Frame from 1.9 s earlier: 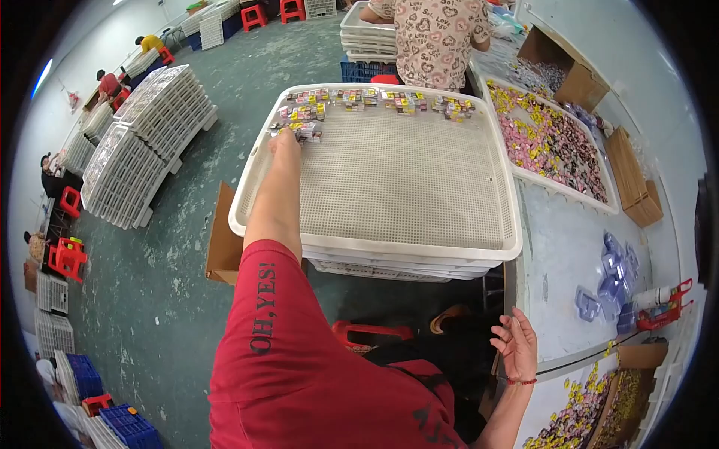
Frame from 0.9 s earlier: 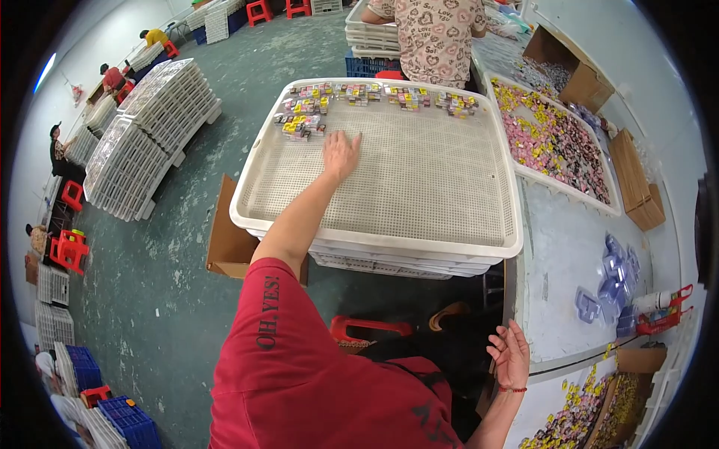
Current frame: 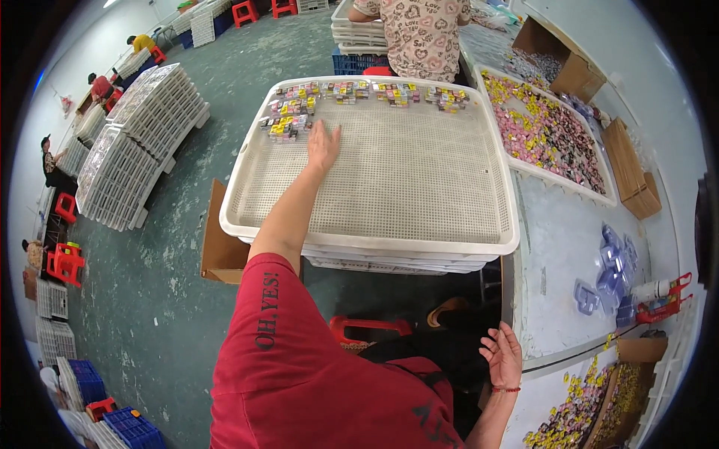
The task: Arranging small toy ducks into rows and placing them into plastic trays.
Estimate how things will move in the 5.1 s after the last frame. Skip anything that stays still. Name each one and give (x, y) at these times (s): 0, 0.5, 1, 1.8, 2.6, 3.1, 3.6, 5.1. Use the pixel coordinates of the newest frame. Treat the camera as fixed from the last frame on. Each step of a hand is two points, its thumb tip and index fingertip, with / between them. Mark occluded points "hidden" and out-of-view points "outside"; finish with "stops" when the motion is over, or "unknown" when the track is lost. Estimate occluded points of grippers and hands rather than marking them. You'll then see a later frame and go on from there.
stack of clear bluish trays: (586, 297) (586, 297) (586, 297) (579, 320) (582, 312) (581, 311) (591, 320) (591, 320)
single clear plastic tray: hidden hidden hidden hidden hidden hidden (548, 398) (532, 402)
left hand: (339, 129)/(318, 120) (340, 130)/(326, 125) (548, 232)/(559, 216) (562, 324)/(578, 308) (573, 314)/(571, 311) (572, 313)/(569, 310) (540, 370)/(547, 373) (536, 400)/(547, 403)
right hand: (502, 334)/(501, 322) (496, 338)/(495, 327) (485, 353)/(482, 341) (487, 385)/(487, 372) (486, 392)/(489, 379) (485, 391)/(488, 380) (513, 419)/(516, 416) (539, 413)/(545, 413)

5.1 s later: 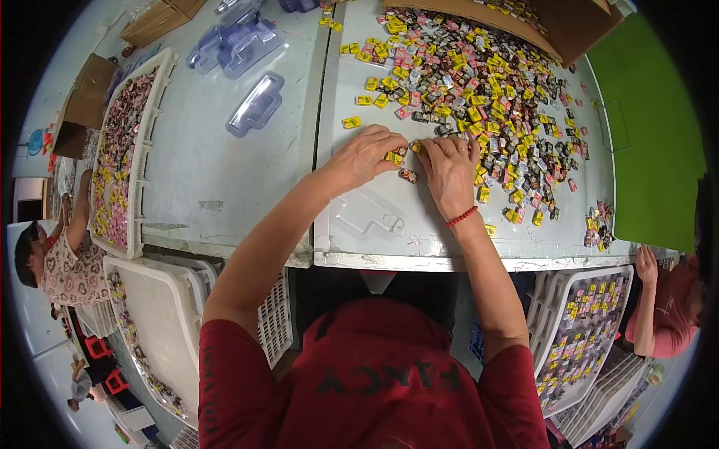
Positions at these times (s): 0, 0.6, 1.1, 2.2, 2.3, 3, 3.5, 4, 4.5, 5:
small yellow toy piece: (394, 158) (384, 152) (384, 155) (390, 164) (387, 165) (394, 164) (382, 165) (380, 159) stops
small yellow toy piece: (416, 147) (414, 154) (421, 161) (427, 177) (427, 178) (420, 172) (404, 165) stops
small brown toy piece: (408, 175) (408, 175) (408, 175) (406, 168) (404, 168) (404, 168) (392, 167) stops
small brown toy piece: (400, 150) (373, 147) hidden hidden hidden (378, 163) (370, 174) stops
left hand: (395, 167)/(404, 145) (379, 156)/(370, 132) (377, 169)/(388, 144) (400, 174)/(400, 151) (377, 172)/(379, 146) (377, 175)/(375, 153) (379, 170)/(378, 143) (404, 123)/(409, 113) (404, 126)/(408, 117) (386, 137)/(389, 128)

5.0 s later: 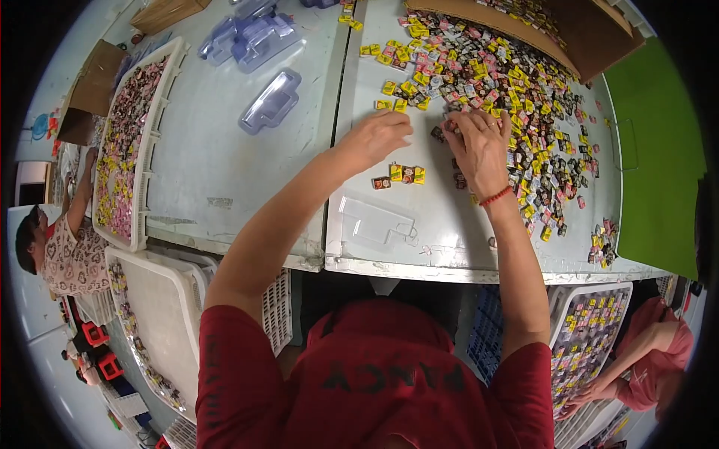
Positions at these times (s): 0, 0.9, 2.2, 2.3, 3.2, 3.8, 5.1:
small pink toy piece: (451, 126) (372, 175) (373, 172) (373, 172) hidden hidden (379, 170)
small white toy piece: hidden hidden (437, 86) (436, 86) (400, 158) (557, 214) hidden
left hand: (402, 143)/(406, 134) (363, 182)/(369, 169) (427, 89)/(436, 78) (426, 90)/(435, 80) (396, 152)/(398, 142) (406, 185)/(411, 174) (393, 180)/(398, 157)
right hand: (451, 129)/(453, 118) (386, 185)/(386, 182) (438, 101)/(440, 100) (439, 100)/(441, 98) (419, 166)/(421, 157) (563, 208)/(554, 209) (427, 171)/(433, 150)

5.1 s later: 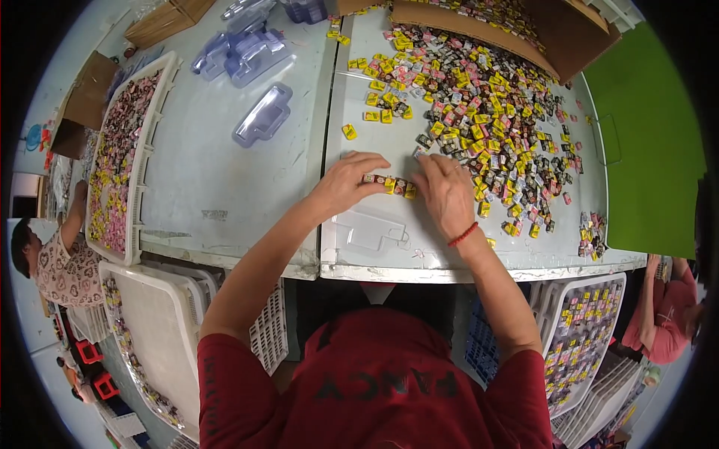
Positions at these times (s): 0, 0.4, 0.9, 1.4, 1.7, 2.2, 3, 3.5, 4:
small yellow toy piece: (389, 185) (389, 186) (389, 186) (389, 186) (389, 186) (393, 185) (370, 221) (375, 215) (380, 219)
small yellow toy piece: (410, 191) (410, 191) (410, 191) (410, 191) (410, 191) hidden hidden (395, 215) (401, 217)
small brown toy piece: (400, 186) (400, 188) (400, 188) (400, 188) (400, 188) (393, 201) (381, 222) (386, 214) (392, 216)
small brown toy piece: (380, 182) (379, 184) (379, 184) (379, 184) (379, 184) (384, 183) (362, 217) (365, 214) (370, 217)
small pink toy piece: (368, 180) (368, 182) (368, 182) (368, 182) (368, 182) (373, 183) (353, 215) (356, 212) (359, 215)
small white toy piece: hidden hidden hidden (351, 181) (358, 182) (353, 193) (345, 213) stops
small white toy piece: (418, 154) (420, 169) (422, 189) (424, 209) (423, 192) hidden hidden hidden hidden
left hand: (382, 189)/(386, 167) (379, 134)/(378, 127) (413, 93)/(415, 85) (351, 188)/(350, 173) (358, 193)/(360, 169) (370, 193)/(377, 172) (352, 223)/(354, 208) (357, 222)/(348, 209) (355, 223)/(347, 210)
right hand: (414, 178)/(419, 158) (416, 157)/(420, 149) (418, 161)/(420, 150) (428, 215)/(431, 203) (423, 199)/(426, 176) (403, 194)/(402, 173) (386, 231)/(388, 214) (404, 225)/(404, 215) (414, 229)/(411, 221)

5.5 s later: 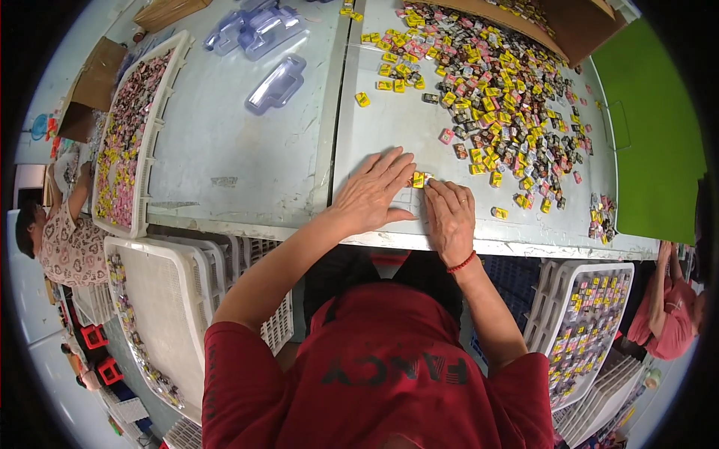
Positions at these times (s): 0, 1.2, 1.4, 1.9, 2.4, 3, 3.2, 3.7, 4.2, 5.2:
small yellow toy piece: hidden hidden hidden hidden hidden (402, 97) (399, 126) (361, 125) (378, 129) (385, 123)
left hand: (407, 215)/(412, 166) (376, 183)/(373, 174) (375, 184)/(374, 175) (385, 208)/(384, 169) (384, 212)/(377, 162) (405, 113)/(393, 76) (396, 133)/(389, 98) (365, 133)/(362, 117) (380, 138)/(376, 125) (390, 130)/(387, 115)
right hand: (431, 200)/(431, 187) (432, 199)/(431, 183) (432, 199)/(431, 184) (422, 204)/(430, 175) (405, 215)/(417, 170) (410, 70)/(409, 53) (414, 93)/(410, 73) (418, 121)/(416, 109) (399, 120)/(399, 107) (409, 90)/(417, 86)

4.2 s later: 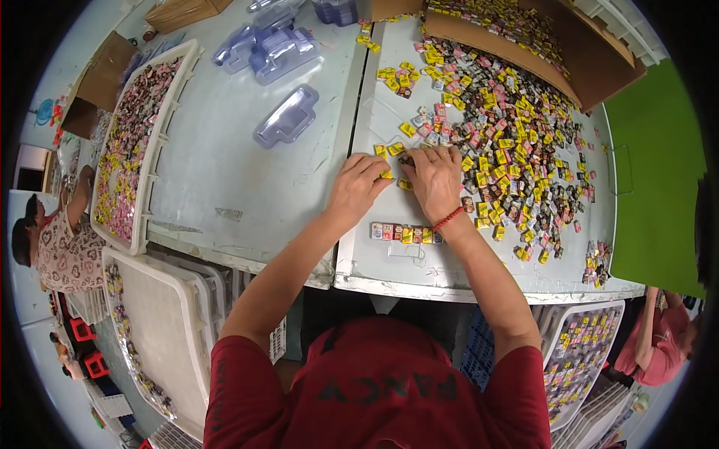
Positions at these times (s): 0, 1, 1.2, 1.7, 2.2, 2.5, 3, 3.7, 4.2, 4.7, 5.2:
small yellow toy piece: (386, 174) (393, 167) (392, 158) (367, 178) (364, 173) (362, 170) (377, 229) hidden hidden hidden (397, 240)
small black toy piece: (404, 159) (402, 166) (401, 154) (375, 171) (379, 165) (371, 166) (387, 222) hidden hidden (408, 241) (408, 241)
small pink toy piece: hidden hidden hidden hidden hidden hidden (448, 173) (416, 241) (417, 242) (418, 243) hidden
left hand: (387, 183)/(385, 170) (398, 174)/(397, 161) (399, 164)/(397, 154) (376, 182)/(371, 169) (378, 176)/(375, 166) (372, 175)/(368, 166) (384, 230)/(382, 220) (399, 253)/(403, 245) (399, 254)/(405, 244) (401, 277)/(406, 234) (403, 256)/(400, 212)
right hand: (408, 165)/(409, 153) (419, 132)/(428, 128) (428, 124)/(434, 118) (450, 138)/(448, 133) (416, 133)/(431, 131) (426, 133)/(428, 123) (456, 174)/(453, 168) (419, 248)/(423, 247) (416, 246)/(422, 249) (424, 248)/(430, 245) (419, 229)/(418, 220)

